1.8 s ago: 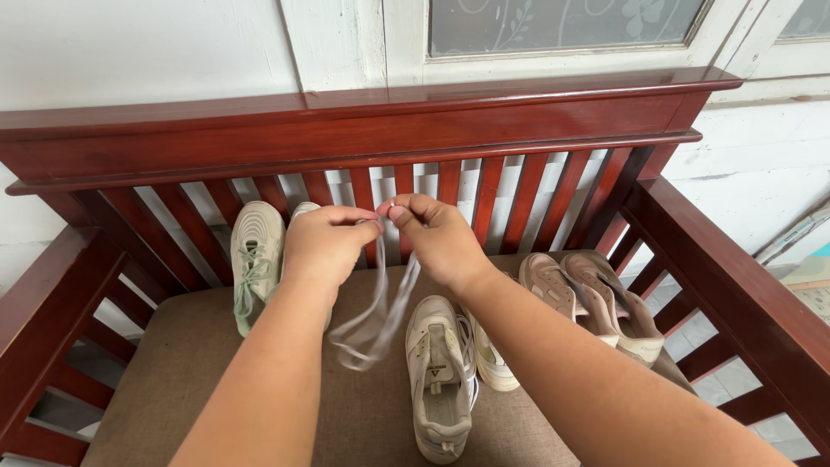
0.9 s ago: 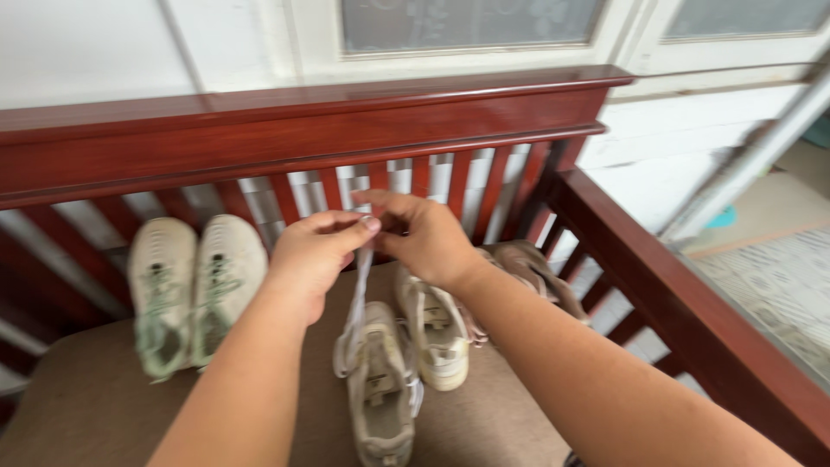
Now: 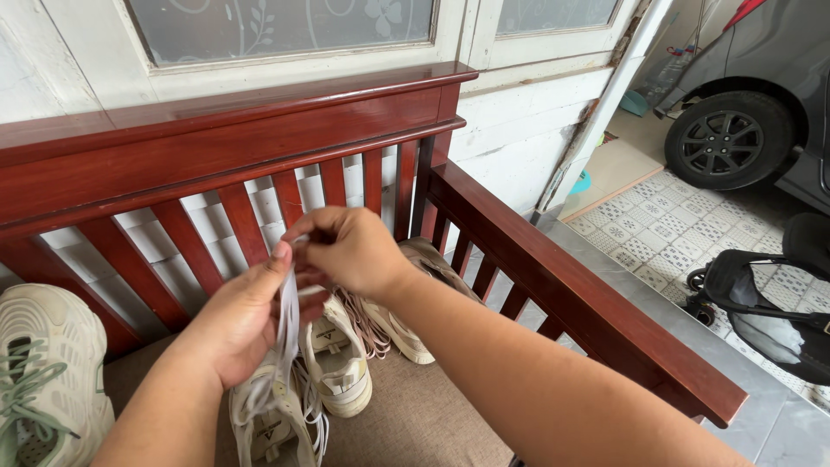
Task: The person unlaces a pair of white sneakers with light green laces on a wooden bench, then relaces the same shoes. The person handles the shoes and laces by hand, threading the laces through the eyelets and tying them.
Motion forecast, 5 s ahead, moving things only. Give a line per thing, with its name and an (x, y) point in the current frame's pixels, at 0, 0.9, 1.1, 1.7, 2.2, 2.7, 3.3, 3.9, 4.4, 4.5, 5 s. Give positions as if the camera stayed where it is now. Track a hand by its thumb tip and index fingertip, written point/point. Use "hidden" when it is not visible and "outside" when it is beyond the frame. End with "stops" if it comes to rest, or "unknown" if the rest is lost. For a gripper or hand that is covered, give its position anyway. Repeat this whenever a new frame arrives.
white shoelaces: (285, 331) (200, 276) (139, 401) (186, 384) (184, 339) (243, 317) (295, 360) (290, 368) (290, 383) (289, 384) (234, 313)
white and beige sneaker: (270, 418) (270, 418) (270, 418) (270, 418) (270, 418) (274, 428) (247, 406) (237, 410) (204, 429) (206, 431) (218, 424)
left hand: (284, 248)/(314, 272) (157, 292)/(175, 312) (163, 288)/(191, 301) (101, 295)/(140, 295) (115, 308)/(143, 309) (279, 415)/(267, 412) (220, 400)/(214, 391) (208, 412)/(198, 388) (140, 440)/(144, 440) (138, 455)/(144, 454) (173, 440)/(152, 445)
right hand: (292, 249)/(286, 240) (316, 244)/(326, 218) (224, 329)/(196, 238) (128, 367)/(118, 319) (192, 354)/(198, 373) (245, 331)/(245, 344) (296, 370)/(302, 369) (294, 390)/(305, 375) (298, 405)/(314, 376) (303, 404)/(310, 384) (226, 326)/(232, 329)

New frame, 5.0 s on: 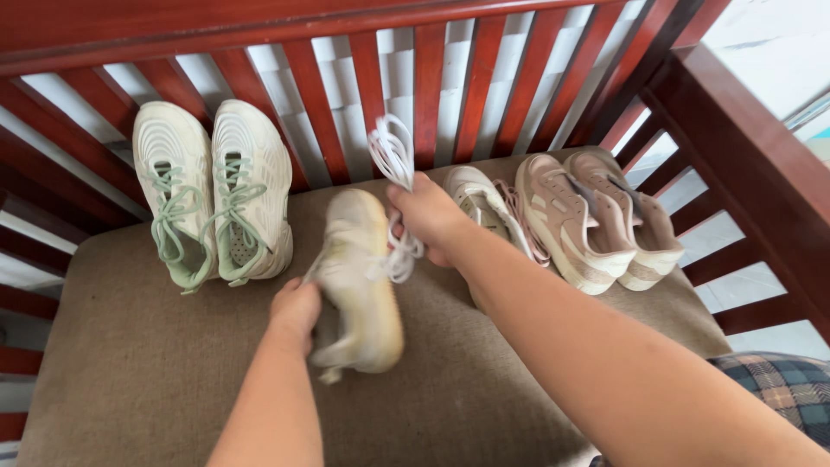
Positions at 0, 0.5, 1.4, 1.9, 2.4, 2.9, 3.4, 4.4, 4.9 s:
white shoelaces: (399, 182) (464, 216) (476, 185) (418, 272) (397, 233) (387, 230) stops
white and beige sneaker: (357, 282) (414, 253) (419, 224) stops
white and beige sneaker: (486, 211) (486, 211) (486, 211) (482, 240) (473, 229) stops
pink and cream sneaker: (569, 223) (569, 223) (569, 223) (569, 223) (569, 223) (569, 223) (573, 208) (588, 215) (588, 215)
left hand: (323, 282)/(305, 279) (388, 211)/(395, 234) (442, 189)/(449, 199) (417, 238)/(394, 248) (403, 256)/(392, 245) (399, 257)/(382, 240) (407, 256)/(376, 243) stops
right hand: (390, 193)/(394, 198) (433, 213)/(435, 215) (431, 246)/(438, 208) (502, 247)/(516, 239) (503, 256)/(498, 224) (497, 239)/(482, 221) (531, 212)/(533, 232) (478, 188)/(477, 186) (510, 193)/(514, 213)

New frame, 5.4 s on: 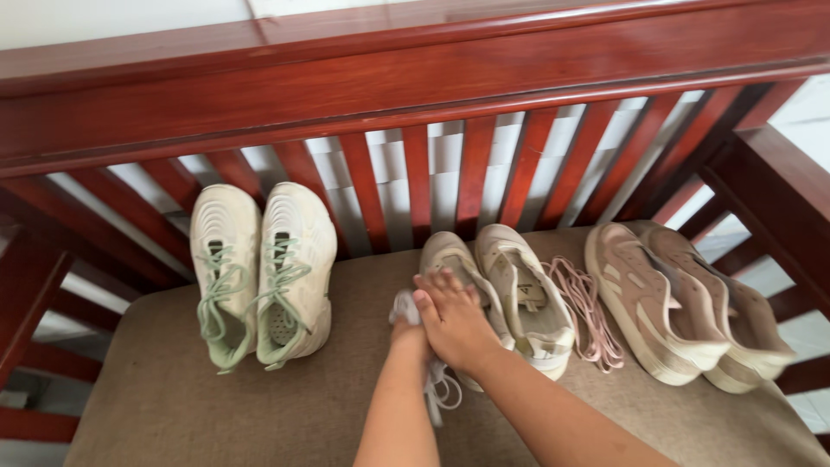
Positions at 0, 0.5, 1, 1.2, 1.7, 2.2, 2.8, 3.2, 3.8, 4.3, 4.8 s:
white shoelaces: (415, 331) (410, 296) (419, 317) stops
left hand: (439, 294)/(445, 289) (424, 296)/(409, 281) (420, 271)/(367, 265) (476, 295)/(433, 268) (480, 314)/(452, 276) (474, 297)/(445, 255) (348, 335)/(391, 325) (348, 335)/(373, 319) (433, 260)/(437, 254) (447, 267)/(432, 268) (514, 316)/(499, 290)
right hand: (418, 295)/(420, 274) (436, 296)/(437, 265) (465, 286)/(475, 236) (482, 286)/(504, 243) (509, 277)/(520, 221) (502, 305)/(517, 260) (573, 296)/(563, 302) (598, 297)/(564, 303) (476, 295)/(488, 245) (475, 307)/(479, 257) (514, 322)/(527, 276)

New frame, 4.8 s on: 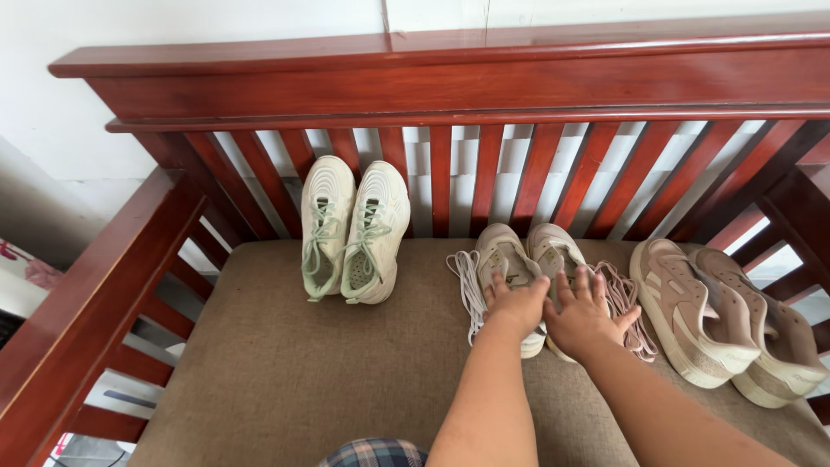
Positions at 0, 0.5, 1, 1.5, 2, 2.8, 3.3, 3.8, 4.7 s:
white sneaker with green lining: (375, 232) (375, 232) (376, 223) (402, 297) (472, 396) (481, 428) stops
light green shoelace: (367, 232) (367, 232) (367, 232) (396, 288) (474, 390) (478, 414) (483, 417) (492, 414) (511, 414)
left hand: (549, 295)/(538, 277) (475, 294)/(462, 277) (394, 294)/(371, 267) (422, 349)/(413, 331) outside/(504, 453) (474, 429)/(468, 416) (420, 390)/(419, 392) (479, 427)/(474, 368) (497, 410)/(502, 372)
right hand: (548, 301)/(564, 267) (502, 323)/(487, 309) (486, 359)/(479, 331) (471, 337)/(469, 311) (489, 387)/(485, 366) (497, 436)/(506, 425) (566, 446)/(570, 440) (539, 424)/(537, 398) (545, 422)/(550, 422)

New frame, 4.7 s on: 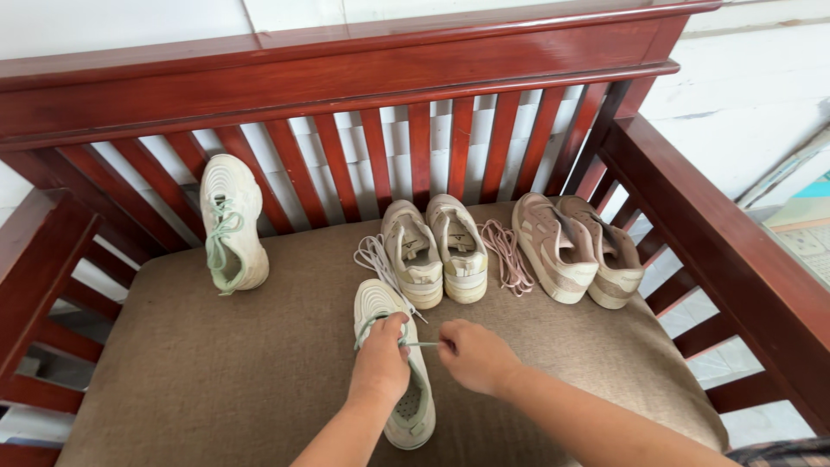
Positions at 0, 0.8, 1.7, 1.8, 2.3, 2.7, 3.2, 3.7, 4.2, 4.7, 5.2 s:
white sneaker with green lining: (394, 361) (384, 365) (384, 358) (388, 361) (384, 356) (374, 361) stops
light green shoelace: (405, 340) (383, 343) (379, 328) (376, 324) (378, 322) (377, 333) (373, 330) (374, 339) (377, 335) (377, 338) (375, 343)
left hand: (404, 348)/(405, 317) (368, 383)/(384, 356) (389, 362)/(374, 335) (394, 360)/(389, 335) (383, 358)/(389, 338) (372, 336)/(373, 326) (375, 352)/(381, 337) (344, 336)/(347, 332) (363, 363)/(350, 325) (374, 361)/(369, 347) (355, 363)/(361, 353)
right hand: (442, 347)/(448, 347) (395, 349)/(399, 364) (399, 364)/(398, 349) (401, 361)/(397, 350) (404, 343)/(408, 340) (398, 360)/(400, 352) (391, 348)/(381, 339) (444, 272)/(439, 253) (447, 322)/(453, 286) (396, 370)/(378, 340) (405, 361)/(383, 347)

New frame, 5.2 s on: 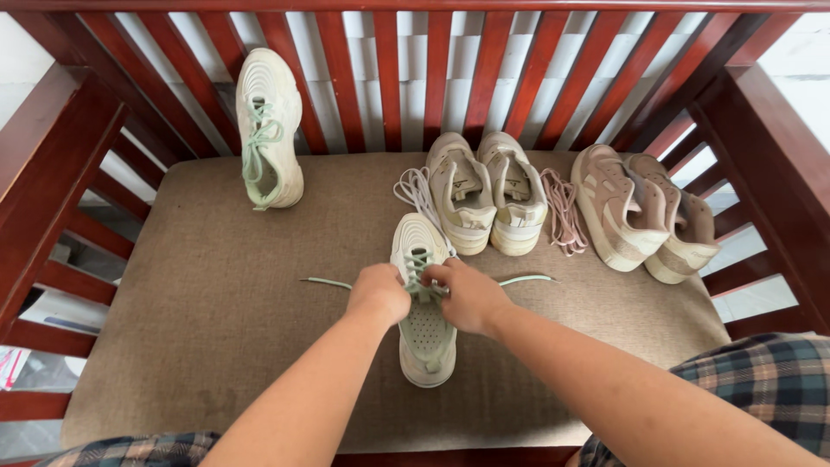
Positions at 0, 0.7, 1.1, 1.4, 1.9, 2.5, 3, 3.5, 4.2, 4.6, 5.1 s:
white sneaker with green lining: (424, 298) (425, 293) (421, 295) (423, 294) (420, 292) (421, 292) (420, 291) (419, 294) (427, 287) (430, 282) (430, 291)
light green shoelace: (420, 279) (423, 274) (422, 272) (418, 267) (423, 270) (428, 272) (425, 268) (426, 274) (434, 257) (436, 257) (425, 263)
left hand: (395, 296)/(401, 286) (407, 291)/(405, 286) (406, 293)/(402, 287) (405, 287)/(398, 284) (404, 294)/(406, 289) (407, 292)/(402, 288) (415, 293)/(406, 285) (396, 298)/(398, 287) (420, 270)/(423, 268) (413, 269)/(408, 269) (412, 262)/(403, 262)
right hand: (449, 301)/(427, 284) (432, 295)/(435, 283) (432, 276)/(436, 278) (435, 260)/(435, 261) (442, 283)/(436, 267) (484, 265)/(497, 258) (459, 277)/(445, 258) (467, 271)/(471, 268) (441, 305)/(438, 273) (443, 296)/(435, 264) (432, 282)/(431, 269)

